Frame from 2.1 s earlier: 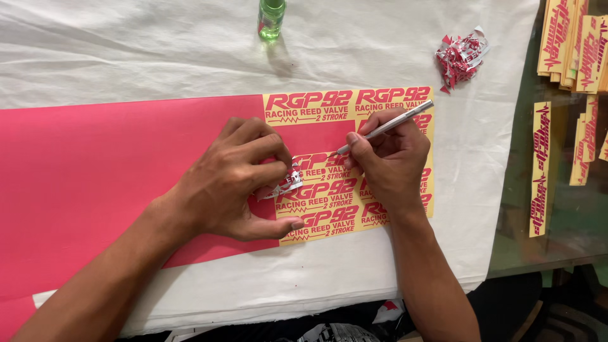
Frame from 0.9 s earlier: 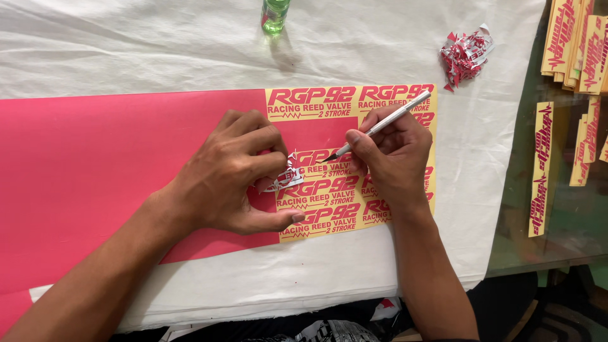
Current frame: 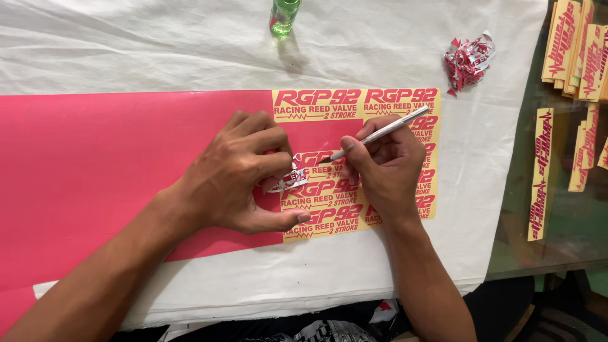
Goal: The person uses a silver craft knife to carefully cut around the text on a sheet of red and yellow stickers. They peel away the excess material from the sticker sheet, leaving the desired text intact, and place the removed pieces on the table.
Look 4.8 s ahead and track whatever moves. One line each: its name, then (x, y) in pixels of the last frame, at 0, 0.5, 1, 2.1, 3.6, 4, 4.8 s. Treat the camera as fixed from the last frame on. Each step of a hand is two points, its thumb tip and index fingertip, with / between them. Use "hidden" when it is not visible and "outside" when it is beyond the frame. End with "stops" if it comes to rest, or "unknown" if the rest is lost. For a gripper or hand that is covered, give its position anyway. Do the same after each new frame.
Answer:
silver craft knife: (374, 136) (366, 136) (362, 136) (378, 135) (373, 142) (370, 142) (362, 148)
left hand: (310, 220)/(268, 181) (310, 217)/(266, 181) (305, 218)/(266, 181) (308, 220)/(265, 181) (308, 197)/(253, 183) (307, 197)/(252, 181) (293, 193)/(254, 181)
right hand: (344, 136)/(360, 140) (333, 139)/(352, 142) (329, 141)/(347, 141) (346, 130)/(363, 138) (343, 140)/(357, 147) (342, 141)/(355, 147) (330, 146)/(347, 152)

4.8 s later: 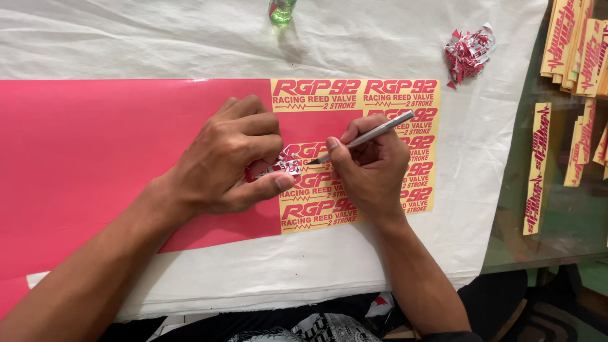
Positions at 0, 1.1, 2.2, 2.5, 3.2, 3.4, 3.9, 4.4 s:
silver craft knife: (363, 139) (353, 129) (347, 131) (356, 133) (356, 136) (358, 134) (352, 138) (352, 137)
left hand: (294, 182)/(254, 170) (267, 154)/(246, 162) (273, 164)/(243, 164) (272, 165)/(241, 163) (277, 162)/(240, 165) (272, 156)/(234, 159) (265, 152)/(233, 159) (264, 152)/(234, 159)
right hand: (330, 137)/(347, 142) (321, 128)/(339, 135) (315, 132)/(331, 134) (328, 132)/(344, 135) (324, 138)/(341, 142) (325, 134)/(342, 138) (320, 139)/(337, 141) (319, 137)/(337, 141)

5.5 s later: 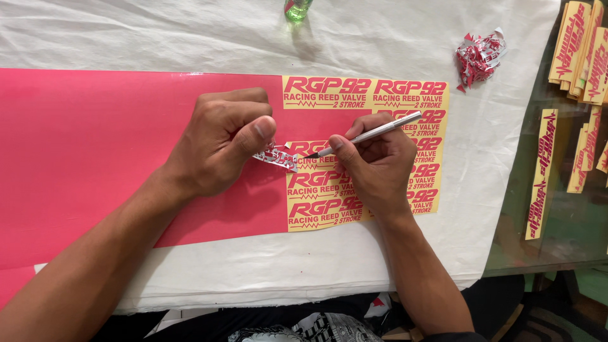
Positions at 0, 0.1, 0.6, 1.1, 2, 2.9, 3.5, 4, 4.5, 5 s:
silver craft knife: (365, 136) (365, 136) (362, 133) (358, 135) (354, 137) (349, 138) (348, 137) (340, 144) (352, 136) (339, 143)
red and silver strip of excess vinyl: (275, 157) (273, 155) (271, 154) (267, 152) (264, 154) (258, 150) (255, 150) (254, 151) (231, 146) (219, 134)
left hand: (270, 119)/(242, 148) (265, 110)/(259, 150) (264, 97)/(261, 143) (253, 90)/(255, 142) (244, 85)/(235, 140) (229, 72)/(218, 129) (224, 72)/(216, 128) (223, 71)/(216, 131) (185, 52)/(199, 122) (171, 41)/(191, 118)
right hand: (331, 136)/(349, 139) (333, 135)/(349, 138) (329, 135)/(346, 135) (328, 135)/(344, 138) (321, 139)/(337, 142) (316, 140)/(334, 143) (316, 138)/(332, 143) (306, 148)/(324, 149) (321, 138)/(337, 141) (305, 149)/(323, 148)

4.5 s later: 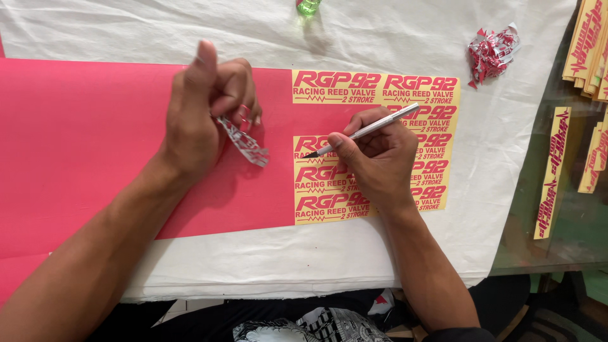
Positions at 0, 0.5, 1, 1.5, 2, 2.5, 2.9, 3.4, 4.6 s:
silver craft knife: (362, 132) (349, 139) (348, 139) (346, 140) (492, 111) (566, 115) (573, 111) (553, 96) (555, 101)
red and silver strip of excess vinyl: (243, 140) (232, 128) (233, 129) (232, 129) (450, 158) (518, 35) (514, 37) (520, 69) (569, 38)
left hand: (201, 45)/(212, 116) (188, 35)/(204, 112) (186, 36)/(204, 112) (182, 39)/(206, 112) (484, 178)/(440, 178) (519, 24)/(518, 22) (525, 23)/(501, 29) (563, 49)/(521, 53) outside/(588, 4)
right hand: (331, 134)/(347, 136) (314, 144)/(332, 144) (314, 146)/(331, 146) (312, 146)/(330, 145) (492, 101)/(488, 106) (586, 116)/(573, 122) (568, 86)/(565, 100) (540, 69)/(543, 76) (551, 77)/(549, 85)

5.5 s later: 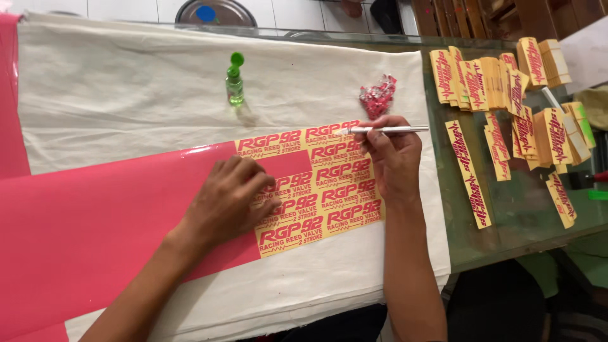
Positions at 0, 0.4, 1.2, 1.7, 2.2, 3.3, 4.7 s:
silver craft knife: (382, 129) (341, 145) (341, 148) (339, 149) (339, 147) (333, 148) (331, 152)
left hand: (274, 200)/(272, 184) (288, 242)/(280, 181) (282, 247)/(265, 190) (285, 238)/(274, 191) (283, 237)/(274, 198) (274, 224)/(268, 196) (284, 227)/(270, 196)
right hand: (370, 131)/(375, 126) (328, 147)/(332, 148) (325, 150)/(332, 152) (322, 151)/(330, 152) (323, 151)/(329, 151) (316, 151)/(322, 151) (314, 156)/(319, 157)

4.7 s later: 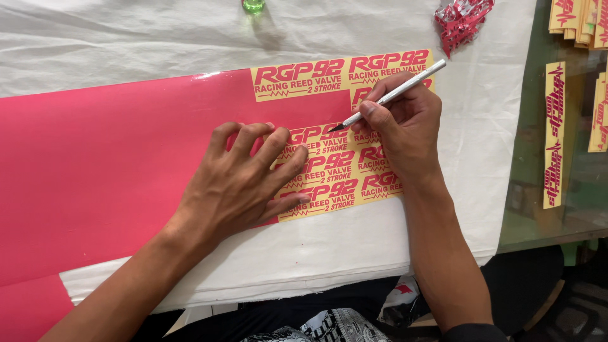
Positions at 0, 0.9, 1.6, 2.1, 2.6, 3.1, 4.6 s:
silver craft knife: (389, 97) (389, 98) (376, 112) (395, 100) (437, 85) (433, 81) (371, 108)
left hand: (312, 194)/(297, 152) (314, 193)/(296, 150) (309, 201)/(302, 142) (299, 187)/(288, 148) (311, 201)/(297, 154) (335, 210)/(336, 145) (325, 183)/(310, 144)
right hand: (362, 101)/(370, 103) (364, 103)/(372, 103) (347, 115)/(363, 116) (369, 105)/(386, 103) (417, 83)/(428, 87) (411, 78)/(426, 83) (341, 114)/(357, 114)

